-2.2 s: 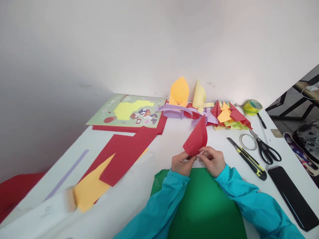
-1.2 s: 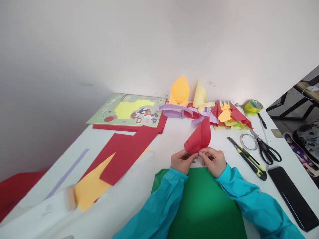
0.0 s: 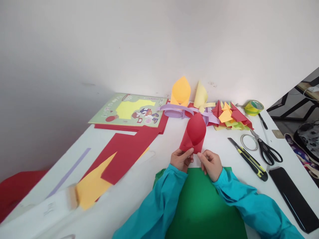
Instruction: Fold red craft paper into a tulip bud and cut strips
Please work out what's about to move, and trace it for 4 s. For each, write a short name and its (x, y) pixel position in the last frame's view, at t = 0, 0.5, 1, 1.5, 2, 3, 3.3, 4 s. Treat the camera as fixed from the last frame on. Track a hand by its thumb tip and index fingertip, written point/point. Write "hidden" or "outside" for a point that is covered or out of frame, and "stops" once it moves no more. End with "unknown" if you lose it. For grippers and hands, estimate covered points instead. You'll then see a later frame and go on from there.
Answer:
left hand: (194, 149)/(193, 150) (197, 151)/(195, 155) (194, 146)/(195, 159) (196, 149)/(193, 157) (192, 151)/(191, 155) (189, 149)/(195, 147) (189, 148)/(194, 150) (191, 149)/(195, 143)
right hand: (198, 153)/(202, 162) (199, 154)/(197, 155) (200, 151)/(200, 158) (202, 150)/(202, 157) (202, 151)/(202, 156) unknown

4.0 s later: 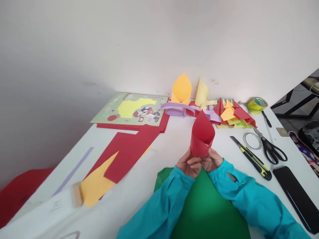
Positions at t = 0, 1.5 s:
left hand: (192, 148)/(196, 142) (199, 154)/(202, 151)

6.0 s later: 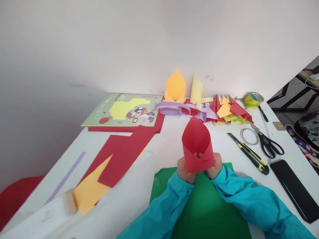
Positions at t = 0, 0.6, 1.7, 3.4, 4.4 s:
left hand: (197, 154)/(199, 151) (198, 151)/(198, 164) (192, 153)/(193, 164) (191, 153)/(187, 146) (191, 152)/(197, 154)
right hand: (199, 157)/(203, 167) (200, 150)/(201, 162) (201, 150)/(202, 165) (204, 147)/(203, 137) (205, 148)/(205, 133)

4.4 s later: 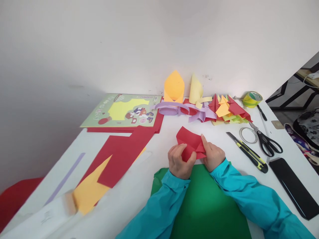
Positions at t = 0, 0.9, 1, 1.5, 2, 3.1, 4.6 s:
folded red paper tulip bud: (191, 142) (191, 143) (191, 143) (191, 144) (192, 144) (196, 141) (200, 138)
left hand: (190, 151)/(196, 153) (188, 152)/(196, 151) (187, 152)/(194, 150) (184, 151)/(191, 146) (185, 149)/(189, 148) (197, 161)/(201, 159) (190, 146)/(196, 152)
right hand: (204, 148)/(204, 132) (205, 148)/(202, 135) (204, 150)/(201, 139) (200, 154)/(197, 149) (194, 161)/(196, 154) (204, 150)/(199, 143) (200, 150)/(198, 151)

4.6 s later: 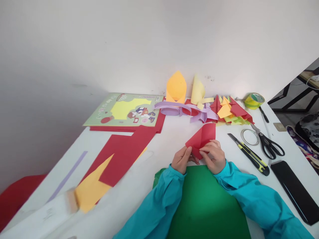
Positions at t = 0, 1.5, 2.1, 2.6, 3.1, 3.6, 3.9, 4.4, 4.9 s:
folded red paper tulip bud: (201, 139) (190, 132) (194, 131) (197, 130) (195, 130) (195, 131) (194, 131) (194, 131) (192, 131)
left hand: (192, 147)/(197, 153) (195, 148)/(193, 148) (196, 147)/(196, 150) (192, 145)/(193, 146) (192, 146)/(192, 147) (194, 147)/(192, 148) (194, 145)/(193, 149) (189, 144)/(192, 146) (184, 142)/(184, 143)
right hand: (201, 151)/(199, 152) (206, 145)/(208, 148) (203, 145)/(204, 154) (200, 148)/(203, 154) (198, 151)/(196, 150) (197, 151)/(197, 150) (197, 151)/(197, 151) (202, 147)/(203, 152) (205, 143)/(206, 148)

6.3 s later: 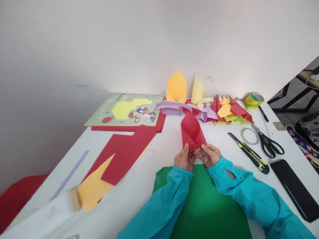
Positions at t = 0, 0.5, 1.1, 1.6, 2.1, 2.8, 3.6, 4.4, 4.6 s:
left hand: (189, 142)/(193, 148) (194, 148)/(199, 154) (197, 151)/(200, 154) (196, 149)/(195, 156) (194, 147)/(192, 153) (189, 141)/(194, 148) (192, 144)/(194, 150) (198, 151)/(197, 153) (196, 149)/(195, 152)

